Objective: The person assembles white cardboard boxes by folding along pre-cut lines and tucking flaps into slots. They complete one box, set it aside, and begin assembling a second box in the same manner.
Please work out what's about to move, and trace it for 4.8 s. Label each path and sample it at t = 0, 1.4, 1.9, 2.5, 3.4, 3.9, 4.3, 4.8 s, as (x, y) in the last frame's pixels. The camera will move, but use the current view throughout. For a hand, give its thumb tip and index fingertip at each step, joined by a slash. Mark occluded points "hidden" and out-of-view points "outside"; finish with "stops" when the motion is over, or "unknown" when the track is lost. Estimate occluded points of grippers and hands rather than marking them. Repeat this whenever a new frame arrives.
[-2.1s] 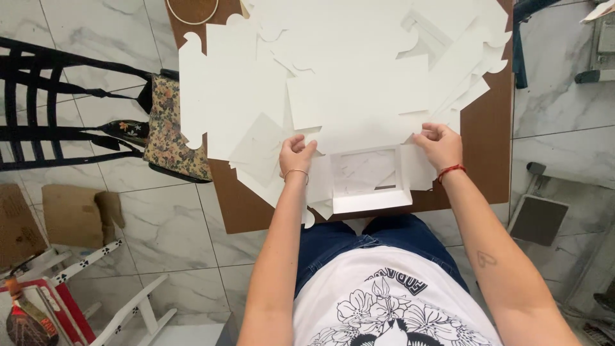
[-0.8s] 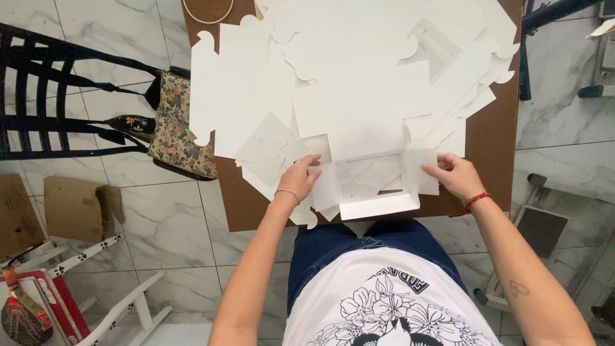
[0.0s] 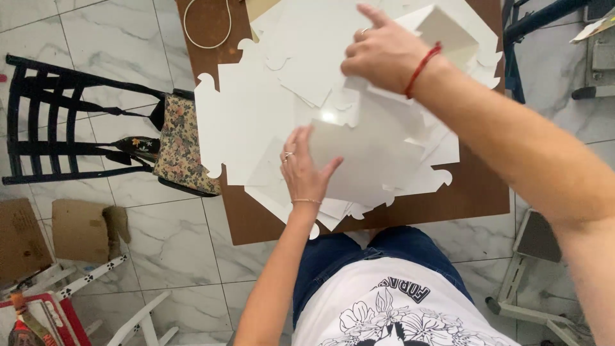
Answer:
white cardboard box with window: (384, 120) (371, 129) (366, 125) (364, 123) (371, 95) (363, 113) (360, 118) (364, 120)
left hand: (340, 160)/(309, 128) (313, 166)/(345, 158) (312, 170)/(329, 155) (296, 167)/(336, 155) (329, 126)/(303, 116) (289, 152)/(295, 145) (337, 180)/(315, 151) (358, 199)/(350, 163)
right hand: (363, 62)/(358, 76) (435, 150)/(428, 147) (450, 136)/(410, 133) (420, 159)/(397, 139) (420, 125)/(433, 122) (458, 136)/(433, 134) (399, 168)/(403, 144) (386, 184)/(391, 153)

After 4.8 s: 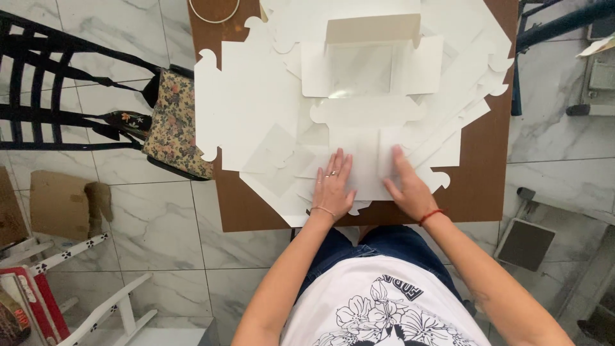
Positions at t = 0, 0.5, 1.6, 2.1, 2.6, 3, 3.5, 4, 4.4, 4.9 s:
left hand: (355, 194)/(350, 157) (326, 200)/(309, 183) (334, 193)/(341, 181) (339, 179)/(341, 177) (338, 160)/(325, 152) (332, 147)/(326, 164) (436, 177)/(443, 172) (396, 170)/(394, 153) (396, 165)/(402, 152) (401, 170)/(404, 153)
right hand: (384, 180)/(393, 150) (410, 194)/(419, 185) (387, 208)/(381, 192) (407, 185)/(397, 177) (400, 153)/(400, 148) (396, 161)/(399, 173) (399, 193)/(410, 190) (407, 191)/(411, 189) (408, 184)/(410, 185) (409, 169)/(411, 173)

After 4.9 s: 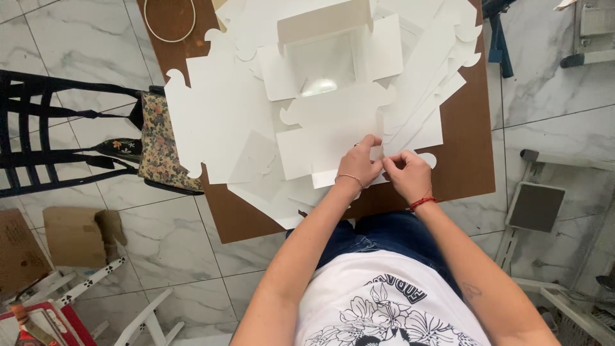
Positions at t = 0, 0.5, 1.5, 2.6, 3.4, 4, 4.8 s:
white cardboard box with window: (334, 106) (332, 108) (330, 118) (330, 115) (313, 128) (320, 156) (337, 195)
left hand: (378, 161)/(379, 144) (368, 144)/(371, 141) (309, 168)/(304, 172) (339, 177)/(333, 174) (368, 150)/(354, 141) (362, 183)/(364, 171) (365, 182)/(372, 187)
right hand: (385, 160)/(388, 163) (372, 160)/(384, 145) (324, 204)/(331, 207) (336, 183)/(353, 175) (369, 114)/(366, 109) (352, 155)/(359, 144) (371, 187)/(376, 174)

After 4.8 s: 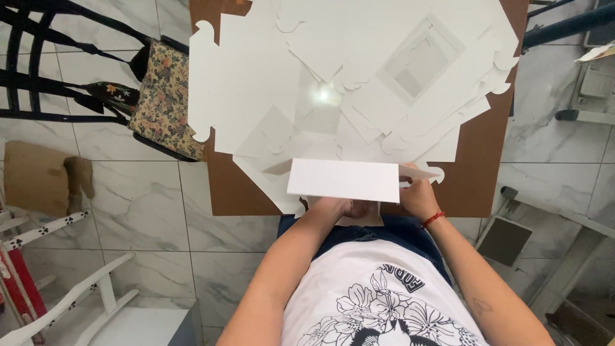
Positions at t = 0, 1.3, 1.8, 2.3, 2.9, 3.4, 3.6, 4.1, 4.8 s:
white cardboard box with window: (344, 187) (335, 186) (327, 204) (330, 203) (330, 194) (327, 182) (326, 179) (335, 176) (334, 178)
left hand: (372, 181)/(377, 187) (370, 192)/(370, 200) (356, 193)/(354, 200) (329, 201)/(323, 203) (320, 195)/(307, 191) (274, 198)/(272, 186) (271, 198)/(276, 190) (279, 188)/(283, 187) (284, 184)/(285, 188)
right hand: (385, 186)/(392, 174) (373, 189)/(375, 179) (378, 202)/(378, 191) (376, 214)/(382, 205) (366, 211)/(380, 204) (303, 196)/(287, 186) (286, 167)/(276, 162) (302, 160)/(306, 163) (305, 166)/(309, 168)

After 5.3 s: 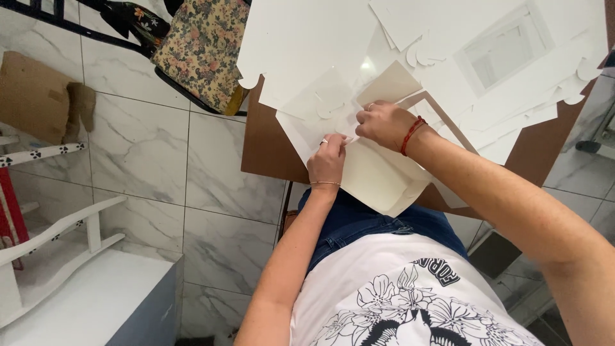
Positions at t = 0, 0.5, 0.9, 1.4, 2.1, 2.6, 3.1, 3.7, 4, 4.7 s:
white cardboard box with window: (402, 156) (398, 158) (400, 155) (411, 154) (436, 160) (440, 161) (436, 162) (440, 163) (438, 166) (439, 155)
left hand: (341, 147)/(344, 145) (346, 155)/(346, 160) (342, 143)/(344, 145) (356, 156)/(346, 124) (402, 123)/(399, 135) (405, 122)/(405, 131) (397, 130)/(394, 144) (407, 125)/(410, 142) (425, 130)/(420, 146) (413, 111)/(413, 107)
right hand: (370, 128)/(374, 133) (364, 136)/(367, 141) (360, 130)/(353, 132) (394, 125)/(387, 122) (474, 92)/(460, 86) (461, 99)/(453, 100) (446, 124)/(445, 121) (471, 125)/(465, 124) (461, 132)/(458, 138) (493, 184)/(495, 145)

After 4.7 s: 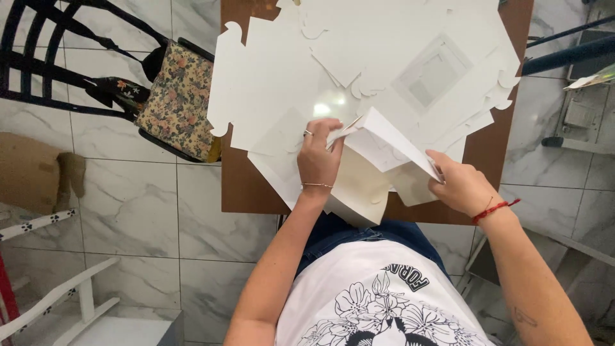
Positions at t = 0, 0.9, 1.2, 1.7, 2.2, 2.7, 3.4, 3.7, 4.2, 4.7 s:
white cardboard box with window: (377, 168) (378, 153) (373, 151) (364, 148) (364, 154) (359, 161) (355, 172) stops
left hand: (345, 135)/(341, 132) (413, 187)/(410, 179) (418, 182)/(417, 173) (411, 162)/(413, 163) (404, 161)/(408, 156) (404, 170)/(402, 173) (395, 172)/(389, 154) (395, 175)/(389, 156) (364, 172)/(362, 158) (357, 167)/(357, 154)
right hand: (430, 186)/(425, 153) (438, 150)/(437, 159) (430, 158)/(433, 166) (419, 153)/(426, 144) (412, 166)/(422, 158) (394, 181)/(415, 165) (415, 168)/(415, 175) (417, 165)/(417, 170) (417, 168)/(423, 173) (414, 166)/(418, 174)

